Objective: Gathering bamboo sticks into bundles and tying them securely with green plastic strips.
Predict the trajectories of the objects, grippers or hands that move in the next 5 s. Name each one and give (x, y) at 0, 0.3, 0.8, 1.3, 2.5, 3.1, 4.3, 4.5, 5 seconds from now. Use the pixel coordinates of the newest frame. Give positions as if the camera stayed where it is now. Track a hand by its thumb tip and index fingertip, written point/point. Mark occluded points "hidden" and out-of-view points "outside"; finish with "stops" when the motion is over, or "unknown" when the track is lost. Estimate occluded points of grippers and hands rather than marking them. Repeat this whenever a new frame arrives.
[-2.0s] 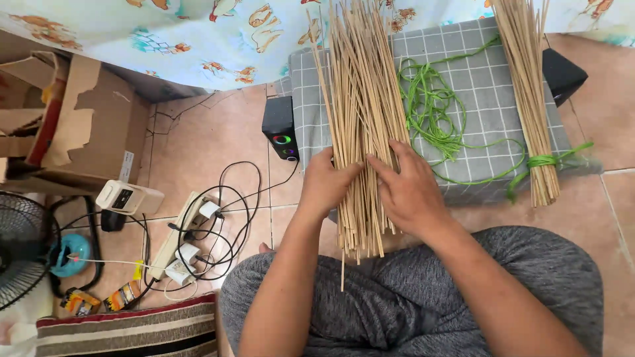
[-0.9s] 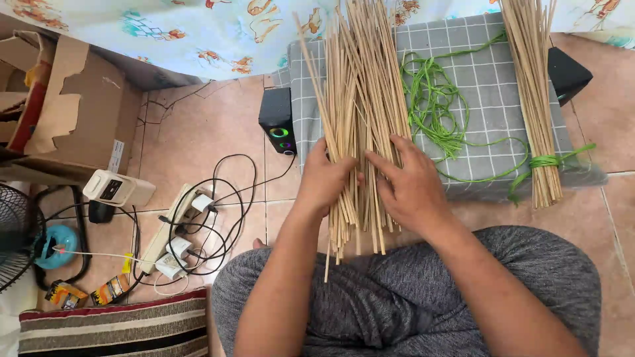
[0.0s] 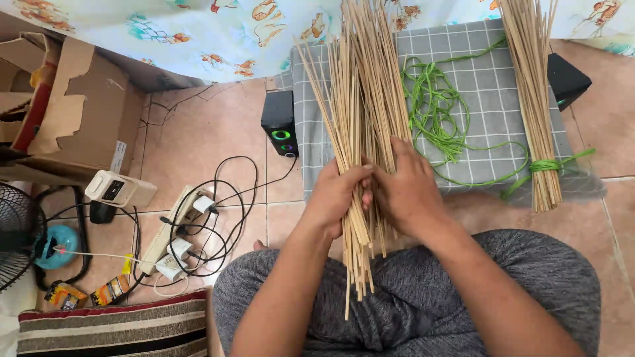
bundle of bamboo sticks: (346, 149) (368, 164) (368, 104) (262, 62) (286, 62) (266, 60) (294, 63) (285, 63) (315, 61)
left hand: (369, 167)/(366, 166) (392, 183)/(385, 193) (391, 175)/(389, 163) (328, 110)/(314, 109) (333, 113)/(315, 120) (326, 109)/(305, 110) (330, 113)/(312, 103) (317, 109)/(310, 107) (347, 115)/(327, 126)
right hand: (378, 180)/(371, 170) (384, 194)/(387, 161) (379, 214)/(376, 174) (383, 189)/(361, 166) (383, 187)/(362, 164) (383, 187)/(362, 163) (377, 179)/(367, 156) (374, 179)/(368, 154) (388, 178)/(392, 149)

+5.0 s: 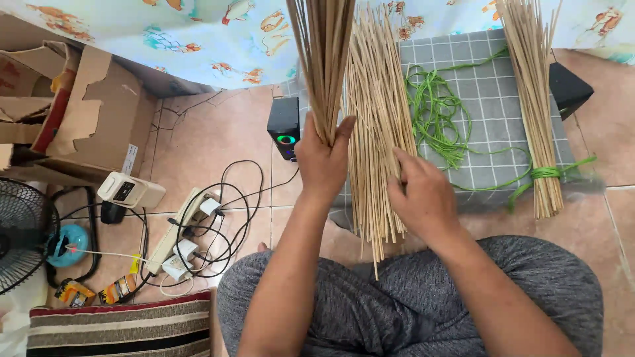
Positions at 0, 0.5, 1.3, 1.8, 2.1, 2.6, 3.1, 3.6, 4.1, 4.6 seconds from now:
bundle of bamboo sticks: (323, 64) (308, 70) (335, 77) (315, 96) (319, 100) (275, 113) (297, 100) (277, 98) (229, 88) (292, 77)
few thin bamboo sticks: hidden (401, 139) (453, 153) (502, 154) (405, 140) hidden hidden hidden hidden hidden
left hand: (353, 117)/(334, 128) (342, 114)/(323, 124) (355, 121)/(354, 126) (354, 134)/(360, 140) (365, 145)/(381, 141) (335, 135)/(332, 128) (363, 140)/(358, 135) (388, 158)/(374, 151) (332, 118)/(328, 111) (343, 120)/(336, 113)
right hand: (392, 180)/(397, 152) (406, 177)/(404, 149) (500, 218)/(491, 176) (590, 271)/(589, 223) (447, 222)/(448, 189) (409, 176)/(392, 164) (371, 203)/(394, 137) (374, 199)/(390, 139) (380, 197)/(389, 142) (405, 180)/(414, 155)

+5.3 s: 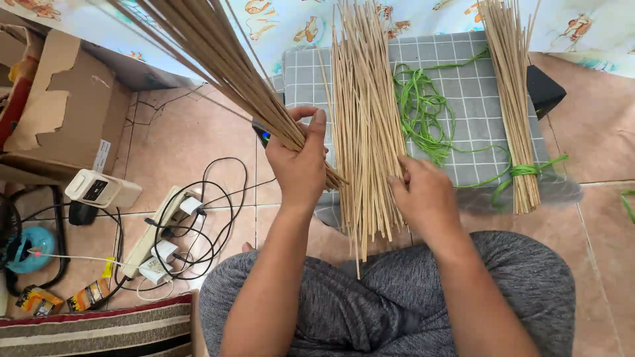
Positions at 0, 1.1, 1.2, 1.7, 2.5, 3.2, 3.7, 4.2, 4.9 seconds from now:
bundle of bamboo sticks: (238, 79) (279, 98) (280, 96) (237, 106) (310, 75) (305, 76) (328, 70) (309, 74) (310, 95)
few thin bamboo sticks: (396, 139) (338, 117) (334, 113) hidden hidden hidden hidden hidden hidden
single bamboo stick: hidden hidden hidden hidden (398, 154) (406, 174) (413, 181) (447, 174) (350, 138)
left hand: (318, 114)/(314, 113) (337, 122)/(349, 123) (341, 127)/(353, 120) (308, 121)/(313, 127) (336, 122)/(333, 121) (342, 120)/(319, 119) (348, 124)/(331, 124) (342, 120)/(330, 120) (380, 138)/(371, 152)
right hand: (393, 183)/(401, 161) (383, 184)/(385, 161) (378, 184)/(382, 163) (399, 174)/(382, 163) (402, 180)/(409, 160) (431, 213)/(425, 166) (439, 223)/(428, 188) (483, 256)/(479, 212) (381, 191)/(378, 178)

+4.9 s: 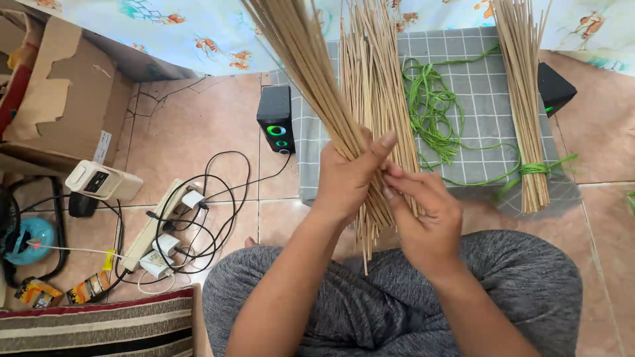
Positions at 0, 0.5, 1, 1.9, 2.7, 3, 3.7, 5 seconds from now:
bundle of bamboo sticks: (317, 89) (298, 92) (237, 116) (236, 177) (321, 289) (364, 280) (360, 257) (346, 247)
green plastic strip: (481, 183) (481, 183) (481, 183) (481, 183) (510, 169) (484, 141) (418, 161) (379, 162)
left hand: (389, 135)/(379, 149) (388, 139)/(380, 142) (353, 138)/(371, 160) (368, 219)/(379, 161) (384, 243)/(391, 241) (428, 221)/(433, 212) (403, 182)/(401, 190) (383, 152)/(375, 173)
right hand: (388, 189)/(385, 176) (381, 202)/(391, 166) (391, 182)/(381, 172) (375, 208)/(378, 201) (435, 178)/(435, 159) (445, 167)/(444, 166) (422, 199)/(415, 190) (388, 179)/(387, 138)

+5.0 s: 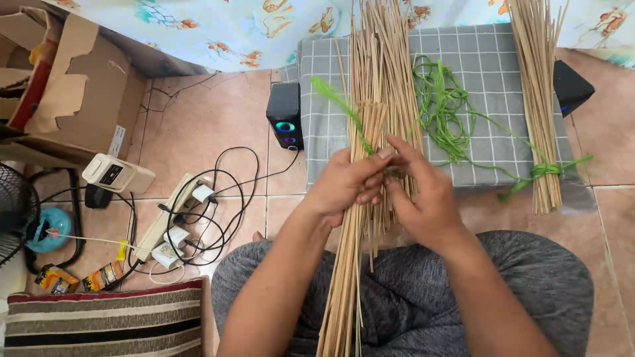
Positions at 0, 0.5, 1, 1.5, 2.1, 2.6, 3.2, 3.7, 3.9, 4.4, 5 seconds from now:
bundle of bamboo sticks: (349, 248) (335, 244) (331, 271) (296, 288) (283, 265) (217, 228) (253, 259) (226, 246) (249, 265) (276, 264) (234, 253)
green plastic strip: (382, 164) (398, 172) (412, 176) (413, 177) (381, 197) (389, 194) (402, 238) (394, 242) (401, 254) (420, 282) (409, 263)
left hand: (389, 153)/(380, 174) (378, 151)/(363, 170) (400, 163)/(387, 169) (403, 251)/(384, 248) (397, 236)/(392, 214) (338, 189)/(335, 185) (366, 239)/(366, 244) (361, 240)/(351, 243) (377, 256)/(367, 248) (395, 274)/(385, 268) (376, 255)/(367, 260)
right hand: (394, 180)/(393, 138) (416, 177)/(408, 173) (422, 177)/(415, 171) (408, 177)/(409, 165) (392, 214)/(424, 142) (417, 214)/(408, 203) (410, 194)/(397, 195) (416, 236)/(402, 231) (401, 256)/(385, 247) (430, 249)/(416, 247) (441, 251)/(426, 243)

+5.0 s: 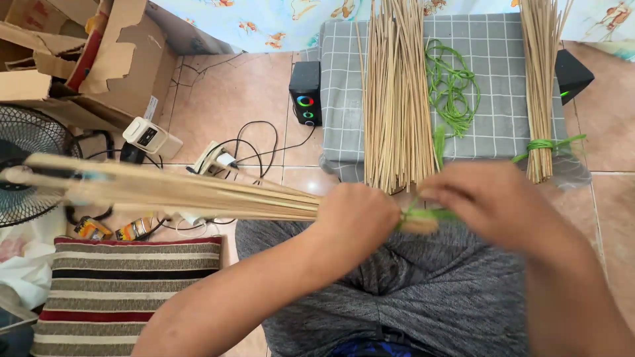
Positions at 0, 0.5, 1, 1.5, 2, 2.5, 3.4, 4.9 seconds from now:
bundle of bamboo sticks: (248, 201) (245, 208) (247, 204) (256, 200) (289, 234) (364, 269) (372, 239) (354, 237)
green plastic strip: (407, 215) (399, 213) (390, 205) (389, 183) (403, 208) (416, 197) (422, 162) (387, 147)
left hand: (378, 211)/(369, 216) (369, 208)/(360, 211) (367, 198)/(362, 201) (368, 181)/(362, 185) (433, 225)/(390, 198) (407, 165)/(412, 196) (417, 162)/(415, 174) (387, 145)/(394, 150)
right hand: (437, 203)/(424, 197) (421, 241)/(415, 232) (430, 259)/(417, 247) (404, 237)/(401, 231) (418, 217)/(405, 207) (458, 197)/(448, 217) (434, 146)/(429, 157) (445, 186)/(453, 174)

